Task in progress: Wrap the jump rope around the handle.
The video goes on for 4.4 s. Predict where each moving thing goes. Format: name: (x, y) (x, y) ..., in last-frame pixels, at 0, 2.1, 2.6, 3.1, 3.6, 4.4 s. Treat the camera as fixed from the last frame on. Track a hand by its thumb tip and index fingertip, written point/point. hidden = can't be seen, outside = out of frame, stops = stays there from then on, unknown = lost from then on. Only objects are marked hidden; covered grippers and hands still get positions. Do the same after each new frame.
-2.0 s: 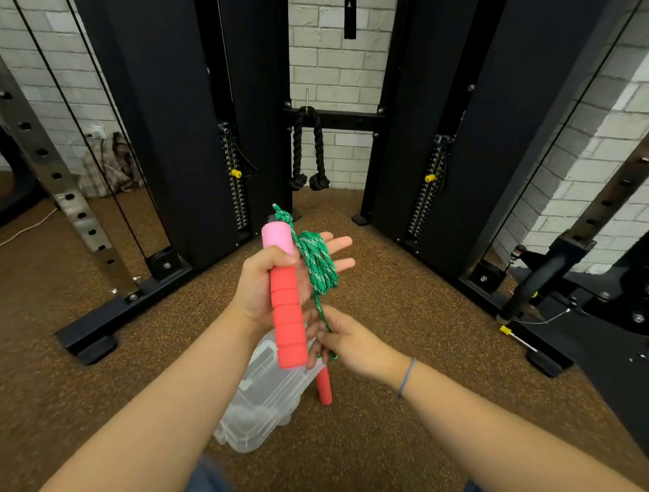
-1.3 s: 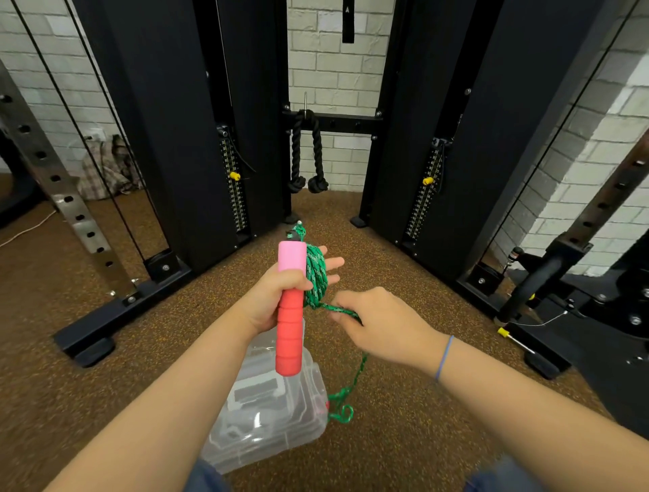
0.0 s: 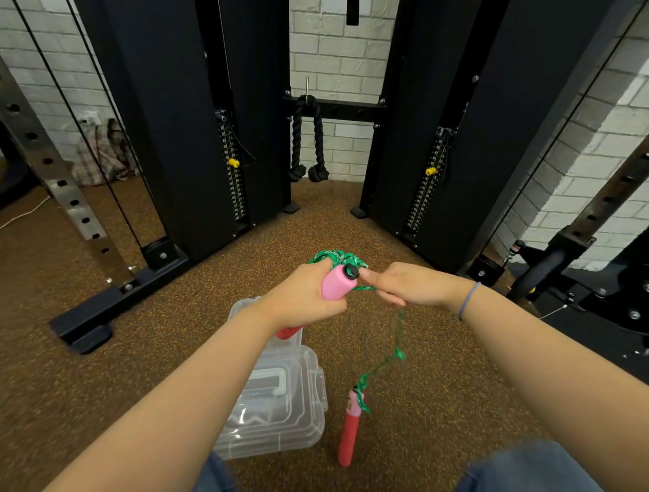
green jump rope with red and pink handles: (335, 281) (298, 263) (328, 290) (312, 307) (320, 270) (353, 292)
left hand: (344, 302)/(334, 288) (299, 231)/(318, 215) (351, 309)/(355, 289) (326, 307)/(364, 311) (329, 241)/(369, 219) (369, 329)/(365, 299)
right hand: (358, 271)/(401, 305) (367, 332)/(384, 335) (367, 302)/(379, 298) (399, 265)/(367, 262) (372, 294)/(347, 281) (381, 300)/(364, 308)

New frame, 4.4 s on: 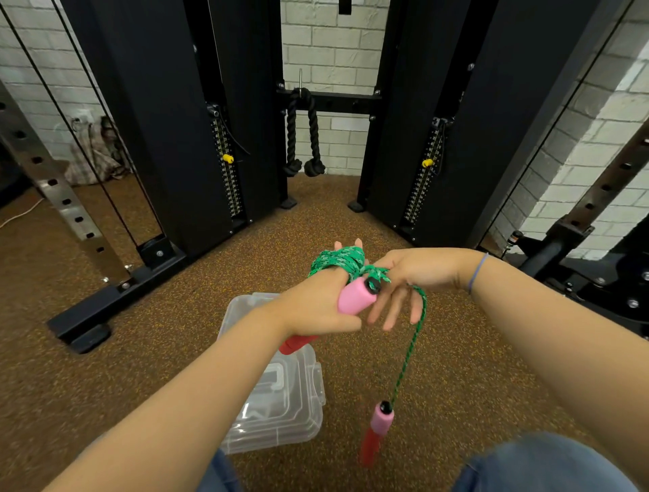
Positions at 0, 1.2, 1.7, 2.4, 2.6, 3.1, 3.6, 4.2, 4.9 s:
green jump rope with red and pink handles: (346, 286) (293, 252) (330, 279) (341, 300) (331, 283) (323, 270) (317, 266) (346, 294) (339, 291)
left hand: (362, 323)/(358, 293) (277, 215)/(303, 208) (354, 294)/(366, 273) (355, 298)/(383, 303) (333, 251)/(383, 237) (315, 232)/(328, 229) (330, 258)/(344, 235) (371, 300)/(380, 291) (334, 262)/(345, 277)
right hand: (374, 293)/(357, 302) (337, 263)/(325, 278) (346, 281)/(355, 299) (368, 256)/(379, 272) (360, 264)/(369, 280) (346, 295)/(361, 315) (353, 294)/(375, 308) (381, 298)/(362, 278) (362, 279)/(335, 256)

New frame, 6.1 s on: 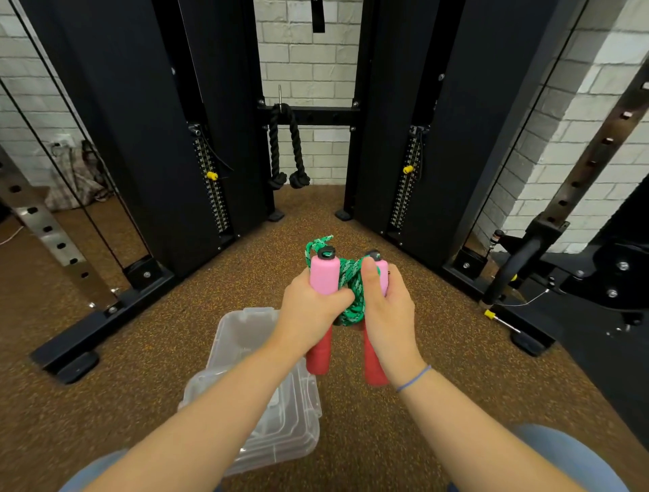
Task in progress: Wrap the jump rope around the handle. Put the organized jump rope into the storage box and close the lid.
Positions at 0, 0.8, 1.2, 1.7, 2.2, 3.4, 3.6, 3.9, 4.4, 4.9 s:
green jump rope with red and pink handles: (348, 302) (334, 327) (299, 327) (240, 312) (263, 302) (268, 316) (271, 318) (266, 314) (272, 315) (256, 319)
left hand: (348, 294)/(332, 295) (355, 301)/(356, 294) (317, 303)/(311, 299) (256, 289)/(258, 291) (266, 289)/(272, 282) (275, 283)/(277, 289) (278, 288)/(283, 289) (268, 287)/(273, 286) (274, 324)/(283, 293) (269, 305)/(277, 293)
right hand: (365, 260)/(364, 282) (355, 273)/(336, 282) (341, 270)/(296, 285) (279, 288)/(275, 287) (269, 285)/(272, 279) (282, 285)/(281, 293) (279, 285)/(283, 287) (273, 275)/(269, 283) (273, 284)/(279, 279) (268, 273)/(264, 276)

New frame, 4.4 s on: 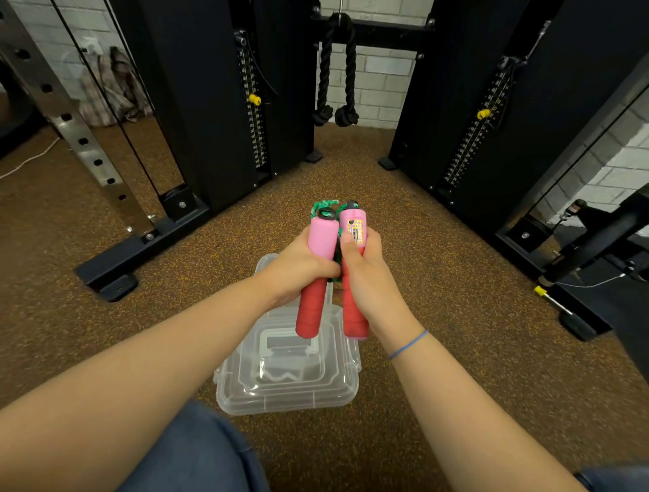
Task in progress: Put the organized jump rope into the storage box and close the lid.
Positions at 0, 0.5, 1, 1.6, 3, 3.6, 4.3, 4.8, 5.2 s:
green jump rope with red and pink handles: (336, 266) (321, 269) (258, 235) (225, 298) (276, 308) (294, 321) (300, 328) stops
clear plastic lid with white handle: (288, 358) (288, 358) (288, 358) (289, 356) (370, 289) (370, 280) (370, 282) (364, 276) (342, 281)
left hand: (339, 276)/(347, 243) (339, 255)/(346, 242) (266, 212)/(304, 202) (231, 281)/(260, 273) (295, 301)/(290, 302) (303, 317)/(277, 307) (303, 301)/(289, 285) (299, 292)/(278, 282) (285, 284)/(284, 290)
right hand: (345, 231)/(346, 226) (349, 218)/(328, 220) (351, 275)/(351, 266) (320, 337)/(349, 307) (410, 311)/(417, 306) (413, 302)/(419, 298) (411, 305)/(419, 300) (405, 300)/(414, 296) (380, 307)/(391, 304)

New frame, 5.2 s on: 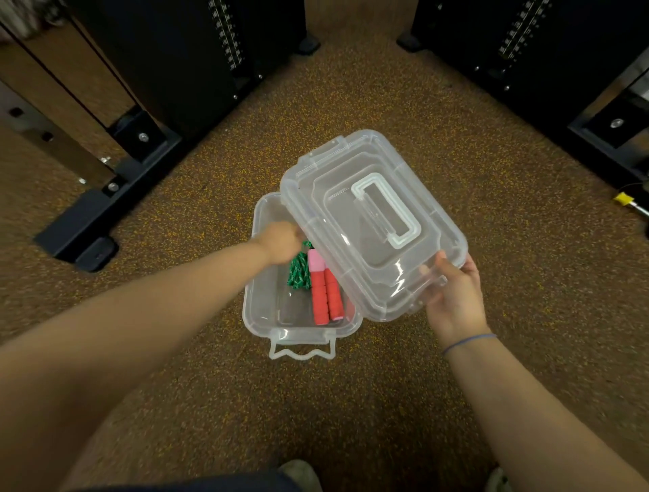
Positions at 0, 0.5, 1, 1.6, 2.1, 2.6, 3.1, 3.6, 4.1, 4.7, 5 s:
clear plastic lid with white handle: (374, 223) (310, 219) (303, 248) (303, 263) (305, 263) (353, 280) (423, 296) (424, 293) (425, 289) (419, 225) (418, 213)
clear plastic storage box: (301, 272) (301, 272) (301, 272) (301, 272) (303, 271) (350, 285) (424, 301) (427, 300) (428, 295) (421, 238) (419, 225)
left hand: (296, 233)/(295, 240) (250, 210)/(240, 200) (251, 222)/(248, 219) (262, 233)/(262, 229) (251, 241)/(252, 261) (309, 230)/(303, 231) (412, 230)/(395, 244) (361, 267)/(317, 279) (362, 274)/(337, 285) (363, 202)/(339, 218) (367, 191)/(345, 207)
right hand: (433, 256)/(445, 247) (365, 260)/(399, 244) (328, 302)/(383, 291) (325, 324)/(359, 317) (345, 236)/(371, 227) (397, 286)/(405, 282) (465, 330)/(466, 341) (503, 299)/(479, 300) (491, 270)/(499, 272) (487, 214)/(501, 223) (481, 202)/(496, 211)

